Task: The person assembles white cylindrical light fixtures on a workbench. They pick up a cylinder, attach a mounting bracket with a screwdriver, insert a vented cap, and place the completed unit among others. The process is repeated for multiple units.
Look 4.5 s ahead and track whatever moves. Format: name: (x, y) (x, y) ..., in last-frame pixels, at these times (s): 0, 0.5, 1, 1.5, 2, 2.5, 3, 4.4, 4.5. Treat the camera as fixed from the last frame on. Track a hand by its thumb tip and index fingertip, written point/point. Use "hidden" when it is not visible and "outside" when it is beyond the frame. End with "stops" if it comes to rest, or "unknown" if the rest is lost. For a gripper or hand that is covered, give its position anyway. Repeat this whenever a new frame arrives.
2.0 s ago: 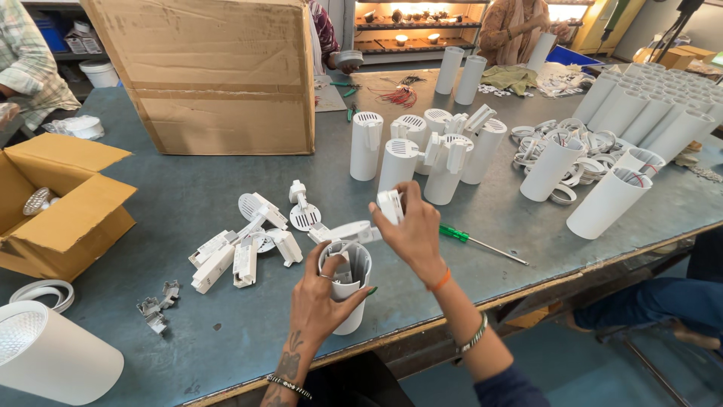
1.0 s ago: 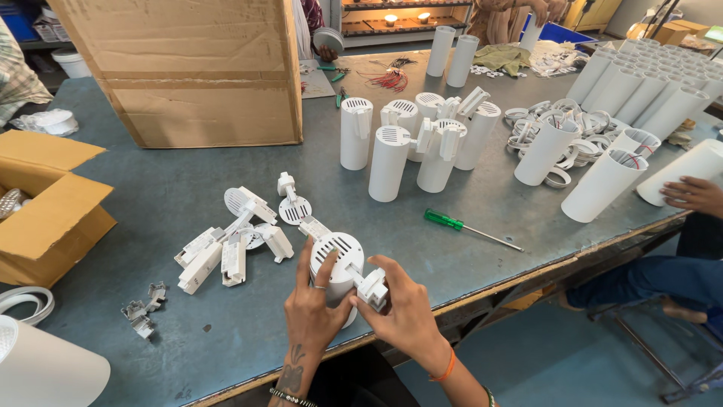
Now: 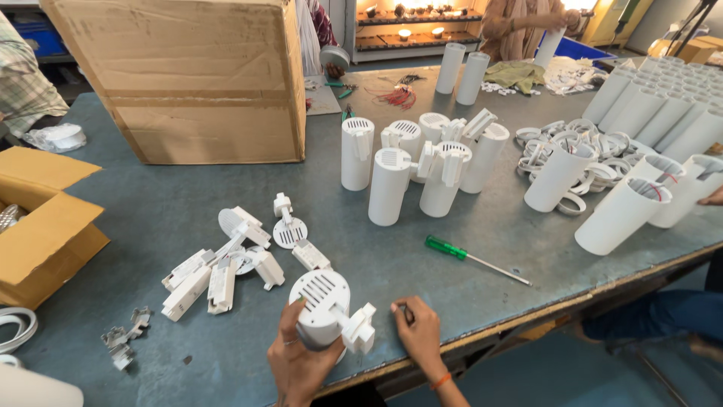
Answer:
white cylindrical light housing: (321, 323) (326, 187) (322, 173) stops
white vented cap with track adapter: (327, 301) (324, 156) (323, 145) stops
white cylindrical light housing: (621, 217) (621, 217) (621, 217) (621, 217) (621, 217) (571, 218) (400, 312) (271, 366) (270, 366)
left hand: (345, 333)/(298, 302) (345, 182)/(301, 155) (343, 167)/(305, 140) (372, 277)/(345, 236) (355, 298)/(350, 289) (354, 308)/(355, 302) (377, 330)/(361, 289) (284, 373)/(303, 311) (285, 374)/(302, 310)
right hand: (395, 308)/(398, 307) (391, 312)/(395, 313) (382, 320)/(389, 325) (385, 316)/(389, 317) (522, 232)/(573, 233) (540, 219)/(606, 209) (400, 309)/(410, 265) (349, 319)/(349, 315) (349, 322)/(349, 317)

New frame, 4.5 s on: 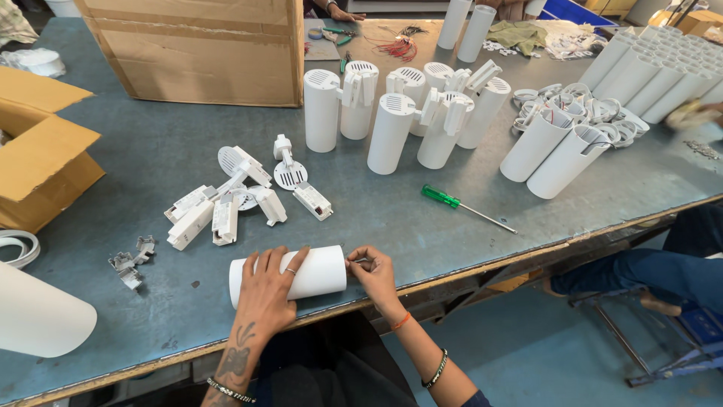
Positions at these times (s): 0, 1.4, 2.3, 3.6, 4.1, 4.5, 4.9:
white cylindrical light housing: (288, 277) (293, 277) (289, 271) (261, 269) (262, 271) (265, 269) (267, 268)
white vented cap with adapter and wired driver box: (294, 179) (294, 179) (294, 179) (290, 177) (369, 212) (388, 232) (381, 236)
left hand: (289, 301)/(306, 245) (328, 301)/(326, 250) (333, 281)/(335, 267) (325, 272)/(329, 262) stops
right hand: (347, 260)/(348, 256) (348, 270)/(345, 264) (349, 277)/(347, 272) (299, 200)/(299, 178) (373, 226)/(379, 214) (364, 253)/(366, 243) (342, 269)/(340, 258)

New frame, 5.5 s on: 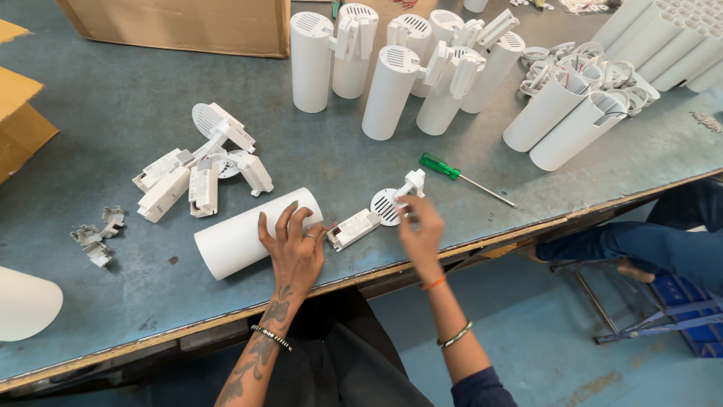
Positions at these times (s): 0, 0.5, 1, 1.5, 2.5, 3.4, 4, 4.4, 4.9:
white cylindrical light housing: (258, 234) (254, 234) (253, 234) (263, 233) (264, 232) (271, 229) (277, 220) (271, 227) (269, 230)
green-handled screwdriver: (463, 176) (458, 176) (460, 147) (404, 185) (370, 187) (353, 179) (351, 173) (355, 189) (373, 195)
left hand: (324, 234)/(321, 231) (320, 236)/(320, 231) (318, 237)/(317, 231) (325, 236)/(326, 231) (329, 235)/(325, 233) (330, 240)/(335, 233) stops
right hand: (400, 208)/(400, 198) (432, 176)/(442, 162) (456, 157)/(467, 140) (463, 150)/(415, 176) (407, 151)/(374, 183) (382, 147)/(358, 180) (383, 134)/(362, 173) (383, 163)/(356, 191) (410, 163)/(377, 189)

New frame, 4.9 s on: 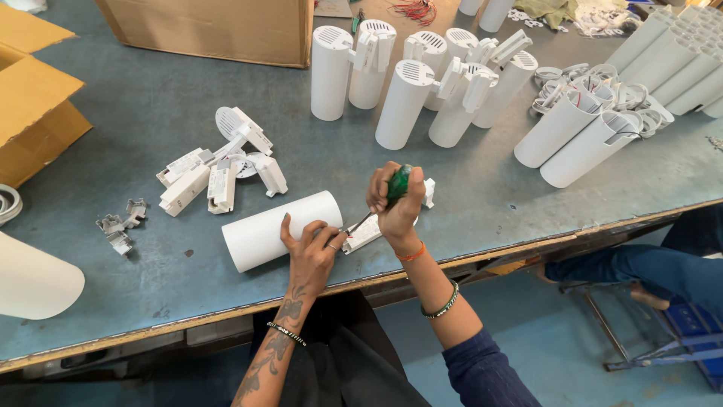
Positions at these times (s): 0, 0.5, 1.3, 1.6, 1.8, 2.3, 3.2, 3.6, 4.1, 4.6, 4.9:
green-handled screwdriver: (385, 199) (383, 192) (371, 191) (373, 192) (372, 191) (369, 188) (467, 209) (471, 222) (467, 216) stops
small grey terminal cover clip: hidden hidden hidden hidden hidden hidden hidden hidden (136, 232) (150, 251) (349, 263)
left hand: (335, 242)/(345, 236) (336, 239)/(341, 235) (339, 240)/(340, 236) (338, 242)/(339, 239) (337, 244)/(339, 240) (336, 248)/(336, 247) (312, 269)/(320, 250) (322, 284)/(329, 267) (167, 243)/(158, 221) (162, 252)/(151, 239) (342, 273)/(336, 262)
right hand: (422, 170)/(389, 195) (416, 160)/(386, 188) (398, 160)/(372, 190) (399, 162)/(373, 193) (397, 165)/(371, 196) (389, 168)/(362, 199) (531, 212)/(469, 218) (437, 229)/(450, 224) (442, 214)/(450, 209) (442, 227)/(448, 227) (366, 265)/(351, 253)

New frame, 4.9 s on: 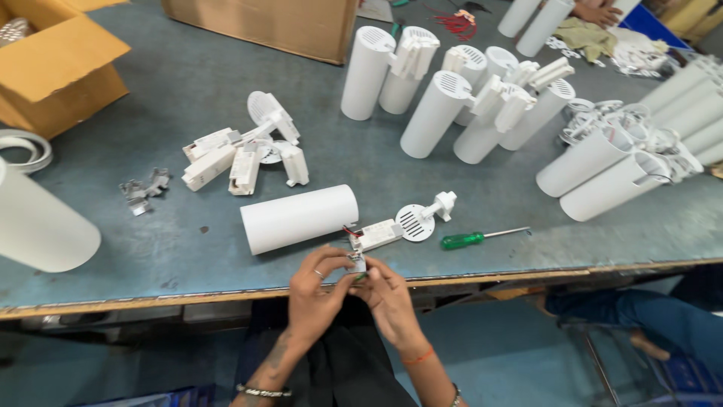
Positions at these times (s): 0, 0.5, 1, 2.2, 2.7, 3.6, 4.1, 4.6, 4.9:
white cylindrical light housing: (299, 218) (299, 218) (298, 214) (287, 214) (289, 211) (284, 216) (284, 216) (288, 211) (287, 210)
small grey terminal cover clip: (358, 265) (389, 248) hidden hidden hidden hidden hidden hidden hidden
left hand: (350, 274)/(347, 262) (352, 270)/(354, 260) (304, 238)/(320, 188) (329, 244)/(349, 208) (347, 239)/(346, 216) (338, 241)/(336, 232) (336, 247)/(339, 229) (340, 237)/(338, 228) (324, 233)/(328, 219)
right hand: (375, 269)/(360, 255) (390, 252)/(385, 235) (381, 216)/(375, 206) (362, 233)/(354, 220) (365, 224)/(361, 209) (361, 225)/(356, 211) (355, 232)/(348, 216) stops

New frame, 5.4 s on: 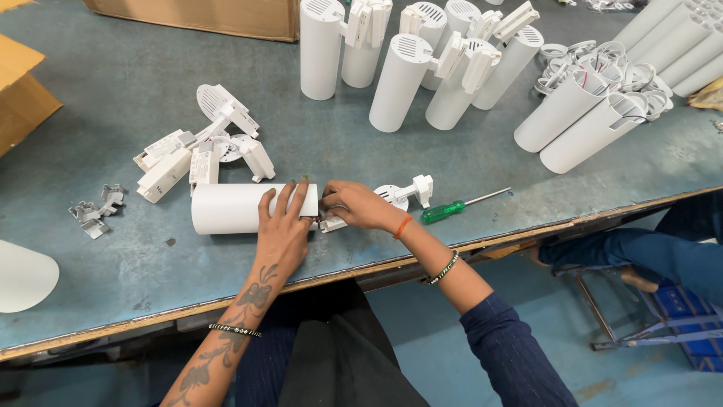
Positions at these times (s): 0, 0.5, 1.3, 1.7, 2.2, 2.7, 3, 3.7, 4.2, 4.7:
white cylindrical light housing: (254, 208) (256, 211) (258, 211) (259, 207) (256, 211) (257, 208) (255, 207) (257, 209) (258, 208) (269, 194)
left hand: (302, 226)/(307, 219) (303, 233)/(310, 212) (322, 233)/(313, 204) (319, 232)/(313, 211) (315, 236)/(311, 219) (313, 234)/(311, 220) (313, 234)/(309, 221) (315, 233)/(312, 221) (314, 236)/(311, 226) (315, 222)/(313, 201)
right hand: (331, 215)/(324, 210) (328, 219)/(333, 216) (335, 221)/(329, 208) (330, 232)/(324, 207) (322, 234)/(323, 215) (322, 233)/(321, 214) (322, 229)/(320, 213) (324, 236)/(324, 218) (320, 238)/(326, 219) (329, 213)/(330, 200)

